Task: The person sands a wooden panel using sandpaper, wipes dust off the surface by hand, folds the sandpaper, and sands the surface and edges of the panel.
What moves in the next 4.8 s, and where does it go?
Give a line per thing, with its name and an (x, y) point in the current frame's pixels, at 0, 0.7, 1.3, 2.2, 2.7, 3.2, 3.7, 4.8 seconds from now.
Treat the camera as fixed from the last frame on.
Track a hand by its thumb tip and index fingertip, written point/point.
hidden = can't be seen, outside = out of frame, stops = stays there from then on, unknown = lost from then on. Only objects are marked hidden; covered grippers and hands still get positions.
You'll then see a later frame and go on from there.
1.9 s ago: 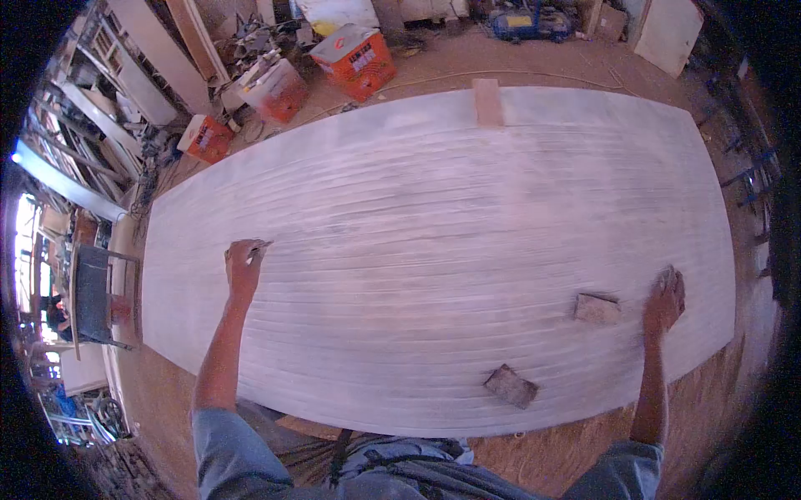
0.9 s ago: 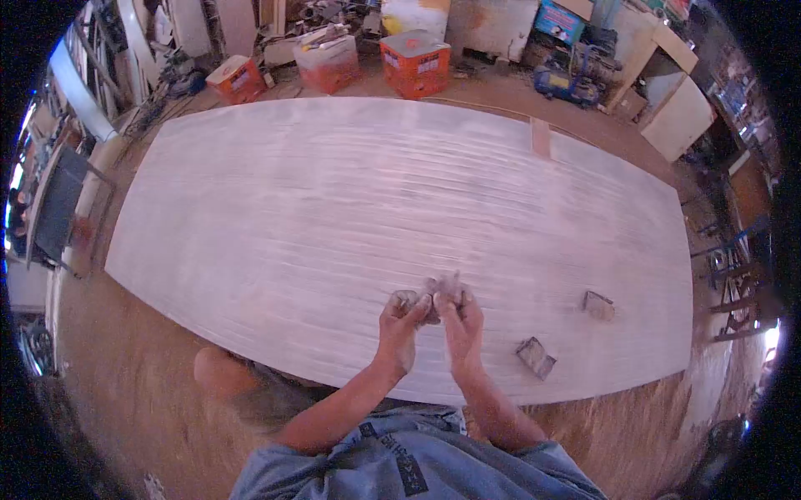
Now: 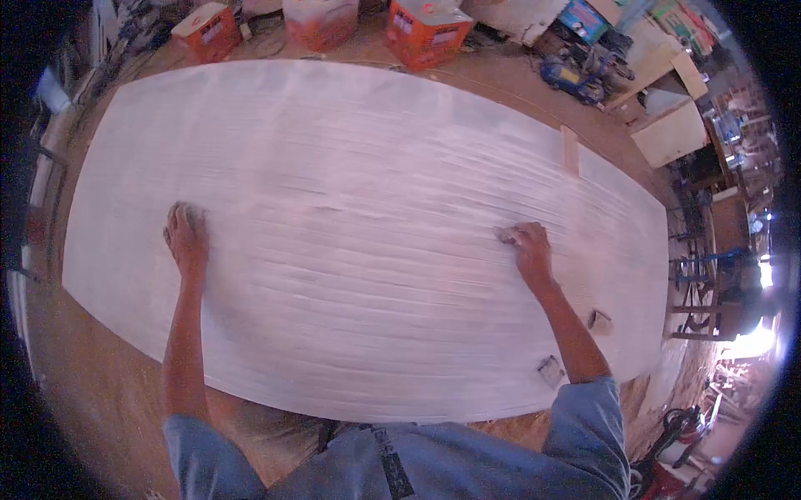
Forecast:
folded piece of sandpaper: (508, 235) (486, 230) (454, 223) (356, 205) (400, 213) (199, 177) (264, 183) (305, 179)
left hand: (199, 219)/(184, 206) (167, 213)/(155, 201) (164, 214)/(151, 201) (165, 212)/(152, 197) (163, 210)/(150, 197) (161, 206)/(148, 192) (160, 206)/(147, 193) (168, 209)/(156, 195)
right hand: (516, 244)/(507, 234) (489, 236)/(481, 226) (454, 229)/(451, 220) (365, 213)/(360, 204) (393, 220)/(386, 210) (203, 178)/(203, 171) (263, 188)/(266, 176) (303, 185)/(304, 173)

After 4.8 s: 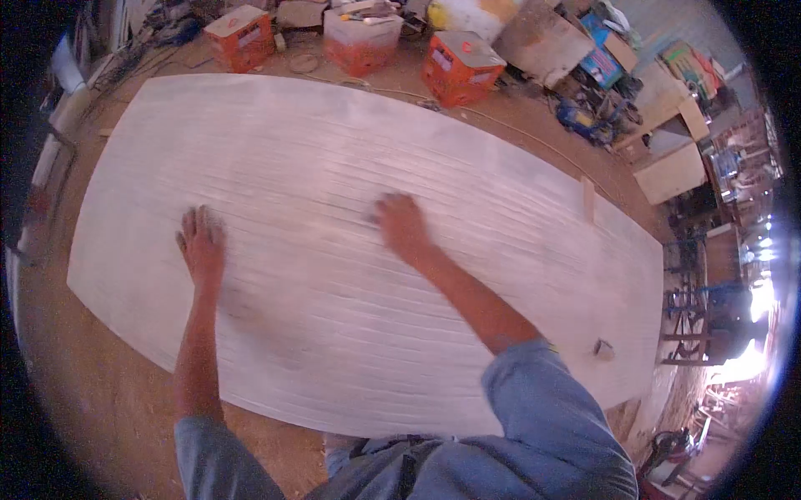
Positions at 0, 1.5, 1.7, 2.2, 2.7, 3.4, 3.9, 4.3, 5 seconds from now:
folded piece of sandpaper: (377, 215) (464, 241) (561, 270) (439, 242) (552, 253) (427, 217) (461, 226) (469, 228) (430, 214)
right hand: (375, 220)/(376, 208) (463, 249)/(461, 241) (559, 275)/(558, 268) (446, 251)/(447, 242) (551, 257)/(554, 247) (434, 226)/(431, 215) (462, 233)/(458, 226) (466, 233)/(469, 224) (431, 221)/(430, 208)

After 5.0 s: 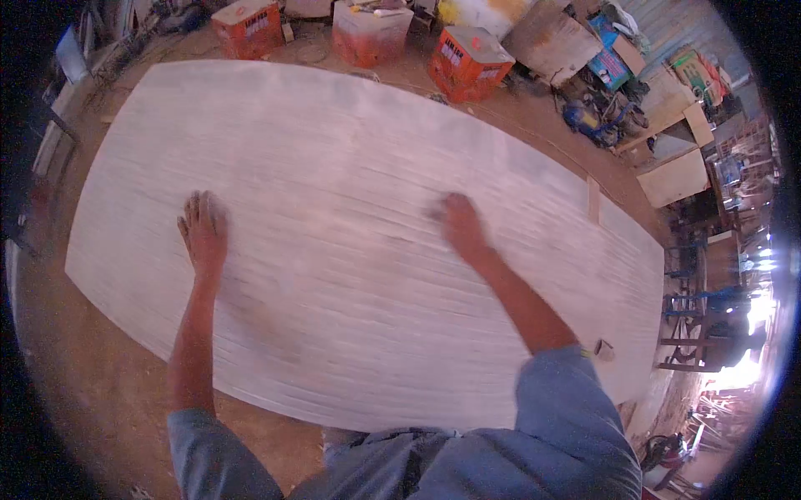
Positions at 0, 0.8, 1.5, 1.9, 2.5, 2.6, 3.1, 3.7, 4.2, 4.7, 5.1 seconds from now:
folded piece of sandpaper: (437, 210) (424, 206) (309, 167) (580, 290) (494, 377) (496, 375) (509, 383) (489, 365) (488, 386) (493, 382) (501, 385)
right hand: (438, 217)/(437, 204) (425, 214)/(423, 205) (309, 174)/(311, 167) (579, 293)/(579, 292) (489, 383)/(502, 360) (496, 381)/(506, 359) (524, 380)/(521, 369) (503, 368)/(500, 359) (510, 379)/(506, 366) (505, 377)/(505, 368) (509, 377)/(502, 375)

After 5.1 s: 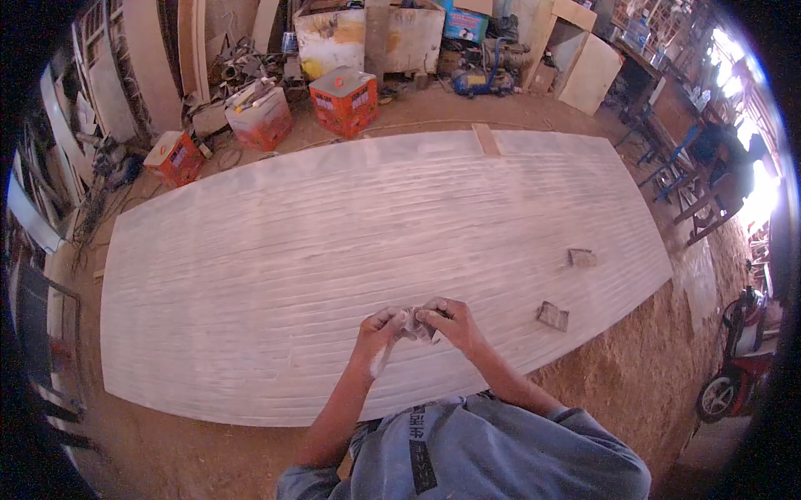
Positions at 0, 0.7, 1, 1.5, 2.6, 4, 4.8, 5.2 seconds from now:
folded piece of sandpaper: (416, 325) (417, 302) (518, 192) (498, 187) (490, 189) (452, 194) (432, 194) (220, 237)
left hand: (401, 313)/(411, 311) (390, 294)/(389, 292) (274, 296)/(263, 289) (259, 279)/(246, 271) (245, 284)/(233, 272) (214, 289)/(203, 281) stops
right hand: (424, 316)/(422, 319) (423, 291)/(419, 289) (521, 198)/(515, 191) (502, 192)/(495, 187) (493, 194)/(489, 187) (460, 200)/(449, 193) (427, 203)/(421, 197) (232, 237)/(228, 235)

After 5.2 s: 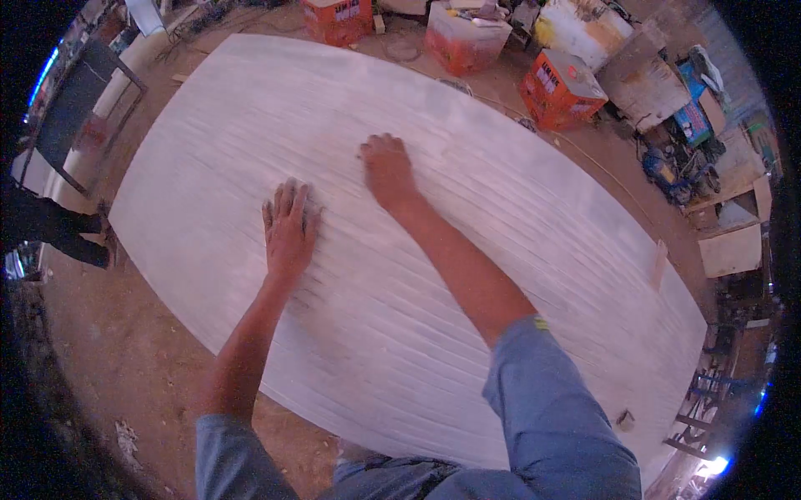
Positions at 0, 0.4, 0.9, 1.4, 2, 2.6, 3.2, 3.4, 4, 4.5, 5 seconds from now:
folded piece of sandpaper: (365, 152) (565, 268) (371, 145) (616, 296) (610, 286) (567, 262) (589, 271) (479, 203) (513, 231) (360, 148) (619, 298)
left hand: (314, 212)/(302, 185) (309, 216)/(301, 189) (326, 204)/(319, 180) (311, 203)/(301, 180) (312, 209)/(304, 185) unknown
right hand: (382, 165)/(377, 157) (563, 275)/(561, 260) (378, 159)/(374, 150) (612, 303)/(618, 291) (607, 290)/(611, 280) (566, 267)/(568, 258) (587, 277)/(587, 266) (479, 209)/(474, 200) (513, 235)/(508, 222) (369, 157)/(363, 151) (617, 305)/(617, 297)

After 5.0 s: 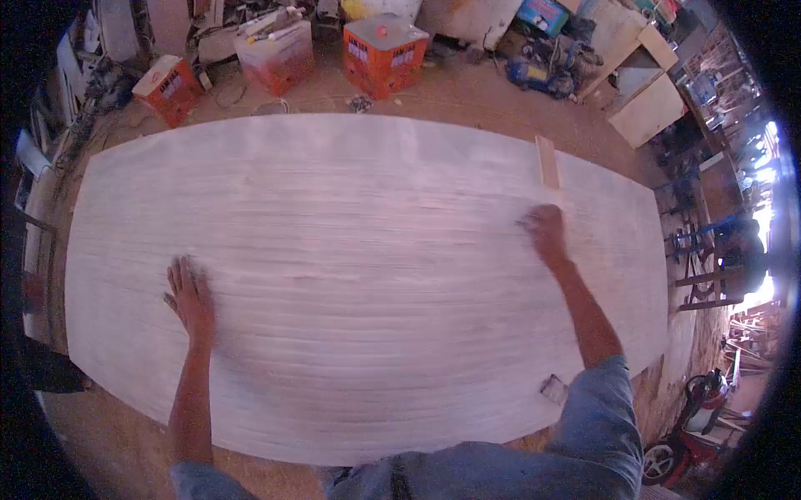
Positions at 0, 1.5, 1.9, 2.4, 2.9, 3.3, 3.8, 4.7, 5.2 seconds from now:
folded piece of sandpaper: (528, 221) (328, 201) (403, 203) (247, 199) (386, 205) (168, 205) (516, 217) (513, 203) (296, 185)
right hand: (530, 229)/(525, 222) (338, 211)/(326, 200) (410, 211)/(400, 203) (256, 203)/(245, 196) (388, 211)/(383, 202) (174, 208)/(170, 201) (518, 221)/(518, 214) (516, 209)/(512, 202) (304, 192)/(299, 189)

